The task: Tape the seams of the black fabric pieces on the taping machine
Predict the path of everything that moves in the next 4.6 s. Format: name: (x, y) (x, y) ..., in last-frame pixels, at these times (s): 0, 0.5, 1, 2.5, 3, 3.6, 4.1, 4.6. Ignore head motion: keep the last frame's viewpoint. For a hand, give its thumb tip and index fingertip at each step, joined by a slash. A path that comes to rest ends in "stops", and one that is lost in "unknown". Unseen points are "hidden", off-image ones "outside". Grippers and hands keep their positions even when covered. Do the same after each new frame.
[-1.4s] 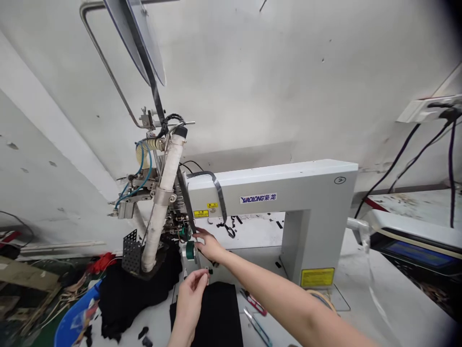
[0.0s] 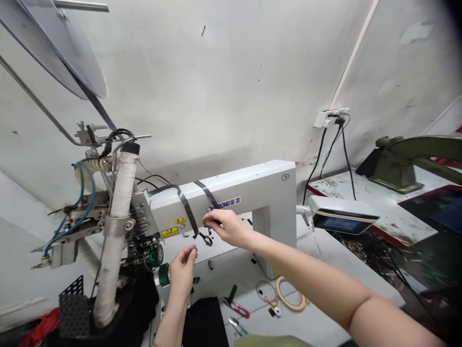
beige masking tape roll: (291, 294) (291, 290) (290, 288) (233, 293) (230, 296) (239, 301) (250, 287) (304, 291)
metal thread snips: (238, 328) (238, 328) (238, 328) hidden (244, 279) (239, 276) (257, 279) (274, 283)
left hand: (195, 246)/(194, 245) (204, 244)/(199, 237) (246, 290)/(244, 289) (228, 275)/(222, 268) (221, 278)/(219, 266) (231, 273)/(228, 260) (242, 268)/(237, 259) (233, 266)/(231, 261)
right hand: (208, 221)/(202, 223) (240, 237)/(233, 232) (292, 302)/(289, 304) (240, 304)/(239, 307) (247, 278)/(243, 279) (235, 280)/(236, 279) unknown

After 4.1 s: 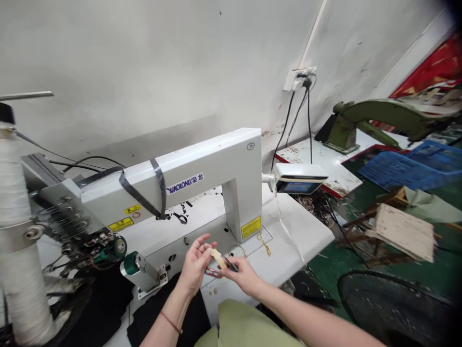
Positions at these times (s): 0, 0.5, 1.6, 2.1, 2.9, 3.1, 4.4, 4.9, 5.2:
black seam tape strip: (149, 207) (149, 207) (152, 224) (160, 234) (169, 223) (171, 221) (131, 233) (128, 235) (134, 234)
beige masking tape roll: (218, 259) (264, 255) stops
metal thread snips: (226, 250) (241, 249) (172, 221) (190, 219) (204, 214) (206, 213) (155, 221) (156, 219) (159, 218)
left hand: (209, 246)/(206, 236) (197, 247)/(196, 242) (167, 223)/(167, 220) (163, 225)/(162, 227) (169, 226)/(172, 219) (172, 221)/(173, 218) (155, 227)/(155, 221) (156, 228)/(157, 220) (162, 232)/(162, 221)

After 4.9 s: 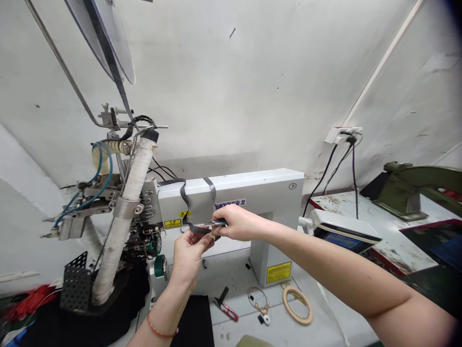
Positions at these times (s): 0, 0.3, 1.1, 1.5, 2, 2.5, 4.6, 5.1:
black seam tape strip: (201, 229) (204, 230) (204, 232) (207, 233) (209, 236) (214, 231) (199, 231) (199, 231)
metal thread snips: (217, 224) (218, 224) (231, 240) (234, 242) (234, 237) (234, 234) hidden outside
left hand: (214, 231)/(210, 227) (217, 236)/(214, 229) (216, 232)/(211, 227) (218, 234)/(213, 230) (223, 237)/(217, 232) (224, 236)/(223, 233) unknown
right hand: (215, 233)/(218, 232) (218, 235)/(224, 232) (226, 235)/(212, 229) (231, 237)/(215, 229) (227, 238)/(222, 238) (222, 232)/(223, 239) unknown

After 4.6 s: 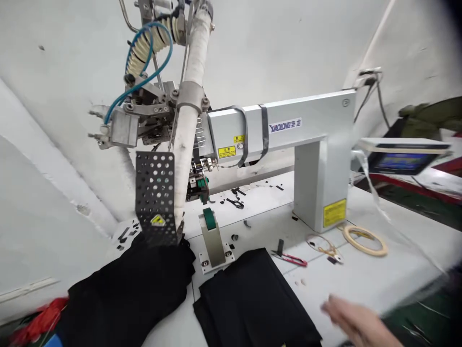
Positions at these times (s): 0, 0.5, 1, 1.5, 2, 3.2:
metal thread snips: hidden outside outside (222, 216) hidden (238, 196)
black fabric piece: (253, 304) (253, 304) (253, 304) (253, 304) (239, 278) (212, 241)

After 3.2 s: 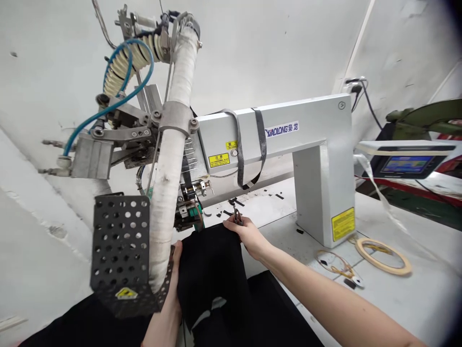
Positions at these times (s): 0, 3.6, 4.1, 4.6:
metal thread snips: (238, 218) (211, 221) (240, 247) outside
black fabric piece: (212, 268) (189, 232) hidden hidden
right hand: (224, 220)/(230, 226) (205, 229)/(206, 230) (228, 253)/(230, 253) outside

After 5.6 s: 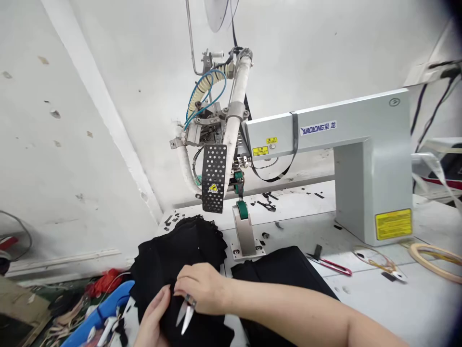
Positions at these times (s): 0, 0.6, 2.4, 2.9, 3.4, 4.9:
metal thread snips: (186, 310) hidden hidden (290, 278) (317, 243) (271, 194)
black fabric piece: (195, 325) (169, 275) (174, 263) (261, 321) (239, 293) (246, 222)
left hand: (173, 290)/(172, 286) (148, 240)/(148, 246) (168, 213)/(168, 213) (249, 244)/(241, 259) (218, 246)/(218, 256) (231, 203)/(230, 206)

